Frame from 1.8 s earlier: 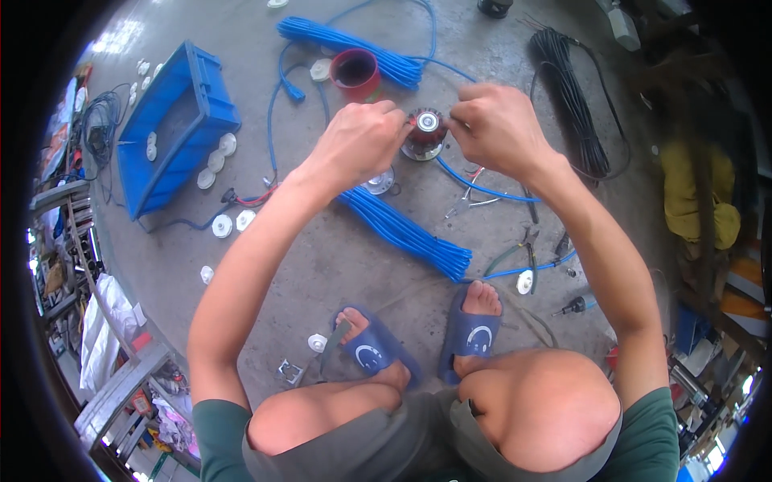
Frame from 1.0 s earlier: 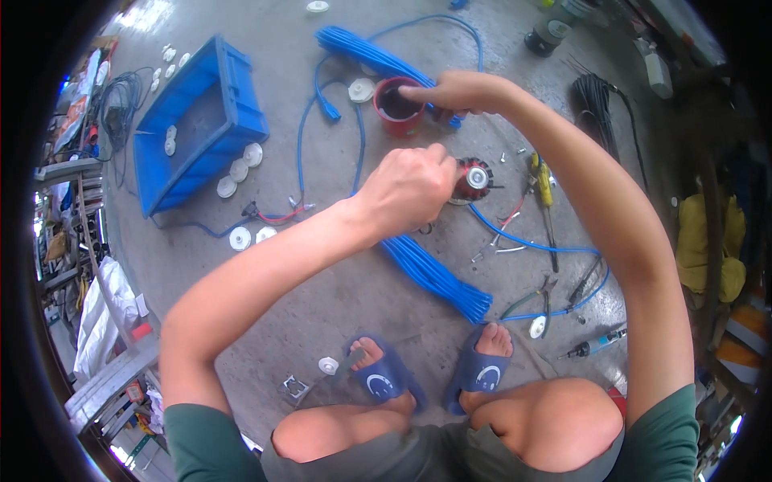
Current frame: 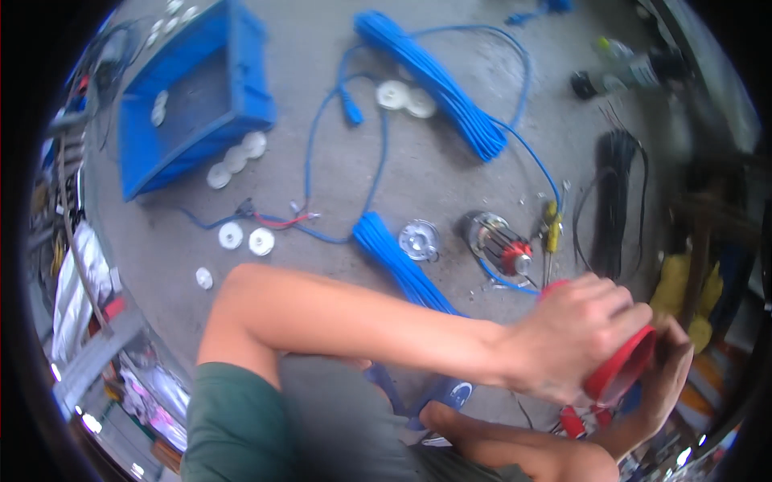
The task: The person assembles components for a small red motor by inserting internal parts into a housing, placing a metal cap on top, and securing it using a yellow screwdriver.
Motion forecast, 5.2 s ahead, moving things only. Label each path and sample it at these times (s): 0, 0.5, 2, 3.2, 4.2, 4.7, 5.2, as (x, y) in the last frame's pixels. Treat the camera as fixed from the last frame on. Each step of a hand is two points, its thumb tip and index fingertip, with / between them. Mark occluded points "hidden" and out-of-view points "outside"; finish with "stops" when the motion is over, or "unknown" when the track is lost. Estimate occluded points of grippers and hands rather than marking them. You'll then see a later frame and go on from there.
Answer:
red cylindrical motor housing: (613, 359) (552, 288) (498, 255) (491, 244) stops
round silver metal cap: (419, 240) (419, 240) (419, 240) (409, 246) (462, 312) (540, 290) (519, 281)
left hand: (601, 380)/(636, 310) (536, 324)/(567, 243) (503, 280)/(514, 224) (414, 269)/(408, 218) (418, 304)/(469, 271) (481, 322)/(489, 249) (505, 317)/(521, 228)
right hand: (679, 330)/(643, 337) (579, 294)/(592, 266) (508, 255)/(530, 243) (512, 340)/(524, 342) (525, 313)/(544, 291) (557, 298)/(553, 284) (539, 277)/(537, 264)

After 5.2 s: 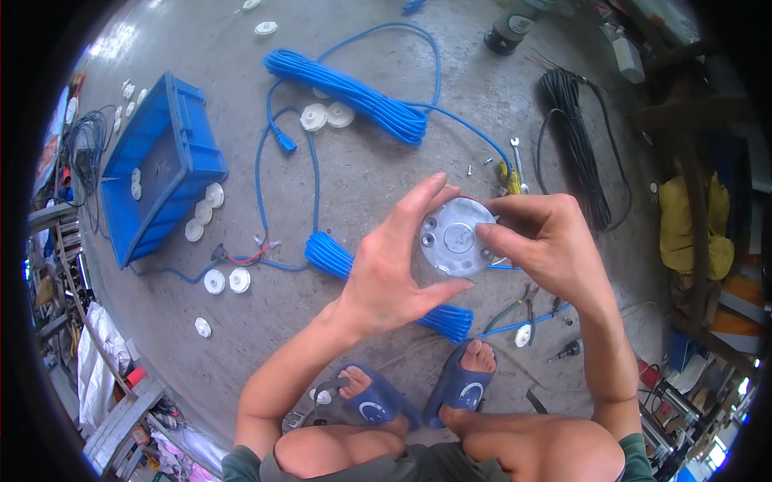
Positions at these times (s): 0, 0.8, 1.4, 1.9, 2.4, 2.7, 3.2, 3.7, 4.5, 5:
round silver metal cap: (460, 237) (468, 232) (466, 231) (464, 233) (481, 238) (487, 244) (468, 233) (464, 230) stops
yellow-handled screwdriver: (514, 182) (514, 182) (514, 182) (514, 182) (514, 182) (514, 182) (511, 201) (697, 234) (510, 226) (592, 210)
left hand: (467, 287)/(439, 176) (464, 273)/(467, 221) (461, 269)/(472, 228) (457, 268)/(468, 230) (469, 259)/(470, 203) (471, 252)/(444, 168) (469, 249)/(448, 177) (479, 251)/(449, 180) (490, 253)/(458, 182) (491, 255)/(457, 183)
right hand: (488, 229)/(489, 220) (487, 254)/(478, 215) (497, 244)/(486, 217) (504, 223)/(497, 208) (570, 265)/(576, 261) (567, 389)/(574, 387) (529, 244)/(540, 238) (668, 237)/(691, 216) (592, 198)/(522, 205) (640, 206)/(562, 228)

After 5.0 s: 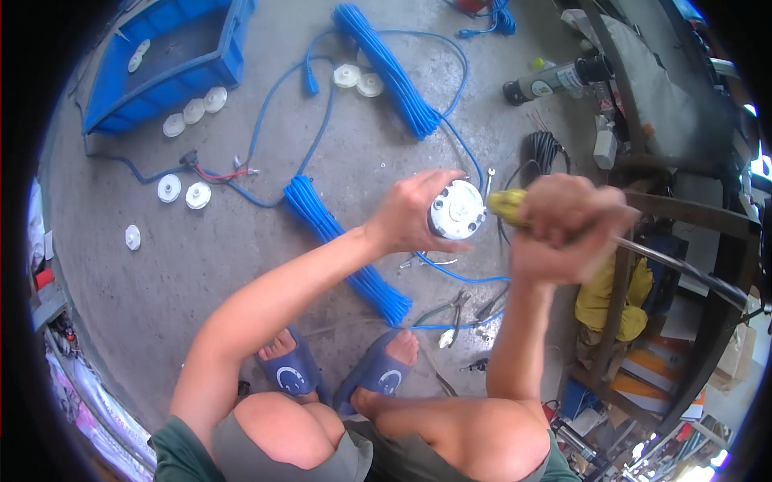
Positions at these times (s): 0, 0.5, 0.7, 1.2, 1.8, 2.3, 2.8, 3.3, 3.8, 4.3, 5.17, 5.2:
yellow-handled screwdriver: (567, 222) (527, 217) (605, 219) (503, 209) (523, 196) (520, 193) (533, 208) (561, 230) (506, 243) (583, 253) (528, 226) (523, 231)
left hand: (465, 244)/(463, 177) (471, 239)/(465, 179) (475, 241)/(467, 176) (476, 244)/(466, 175) (476, 233)/(462, 175) (469, 232)/(448, 172) (465, 234)/(444, 177) (454, 238)/(466, 169) (449, 248)/(455, 181) (458, 250)/(458, 186) (470, 253)/(467, 186) (475, 252)/(473, 183)
right hand: (615, 206)/(562, 214) (571, 191)/(534, 207) (638, 199)/(596, 218) (541, 171)/(520, 208) (551, 159)/(531, 197) (547, 157)/(531, 190) (568, 180)/(543, 209) (573, 193)/(564, 218) (504, 239)/(511, 242) (636, 245)/(610, 251) (545, 196)/(532, 198) (540, 202)/(532, 203)

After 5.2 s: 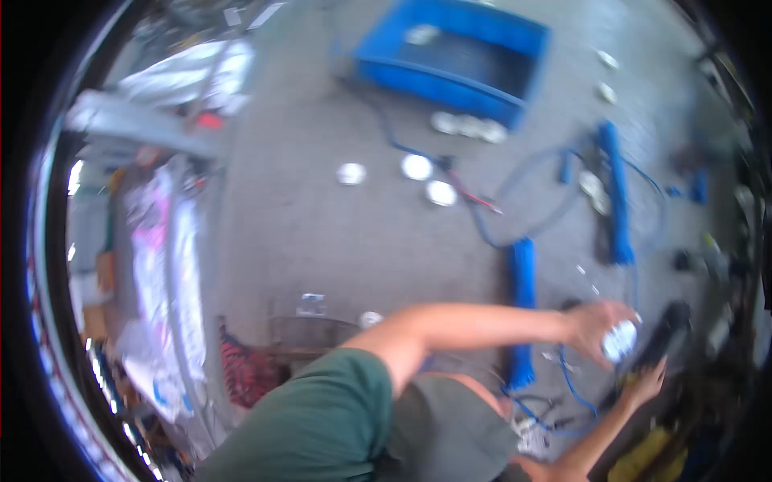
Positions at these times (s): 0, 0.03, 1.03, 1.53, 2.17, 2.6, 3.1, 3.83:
left hand: (605, 369)/(632, 321) (609, 370)/(637, 322) (317, 396)/(304, 358) (266, 366)/(262, 360) outside outside outside outside
right hand: (665, 358)/(656, 355) (658, 361)/(652, 359) (618, 470)/(647, 456) (608, 328)/(617, 335) (236, 188)/(274, 166) (209, 479)/(209, 466) outside outside

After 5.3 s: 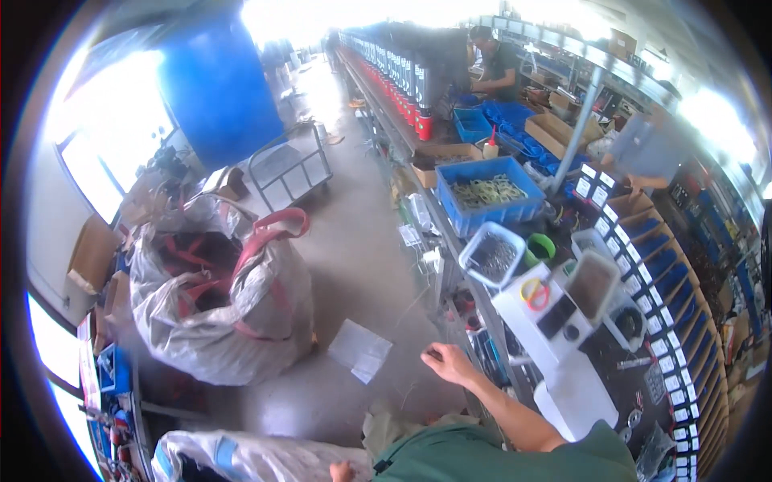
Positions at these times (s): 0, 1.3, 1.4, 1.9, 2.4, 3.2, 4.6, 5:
left hand: (352, 464)/(349, 461) (345, 197)/(344, 201) (340, 188)/(339, 192) (386, 139)/(389, 141) (391, 243)/(399, 245) outside unknown
right hand: (421, 356)/(426, 355) (474, 121)/(477, 123) (469, 116)/(471, 119) (459, 117)/(459, 124) (398, 250)/(401, 248) outside unknown

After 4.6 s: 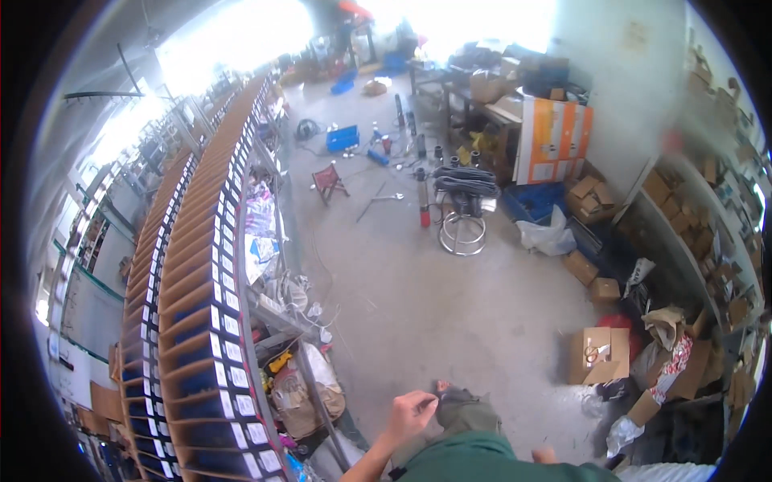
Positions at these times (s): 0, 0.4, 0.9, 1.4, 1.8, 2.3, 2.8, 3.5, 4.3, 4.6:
coiled blue power cable: (378, 158) (378, 158) (378, 158) (378, 158) (378, 158) (378, 158) (378, 158) (356, 163) stops
left hand: (425, 407)/(423, 403) (330, 260)/(331, 261) (349, 140)/(350, 138) (340, 120)/(340, 119) (356, 140)/(357, 141) (347, 160)/(347, 161) (341, 162)/(342, 160) (345, 152)/(347, 153) stops
right hand: (524, 458)/(526, 459) (399, 218)/(402, 221) (361, 146)/(356, 152) (342, 124)/(338, 125) (366, 146)/(366, 148) (368, 162)/(367, 162) (366, 162)/(366, 159) (352, 166)/(358, 164) (350, 157)/(352, 158) (350, 158)/(352, 156)

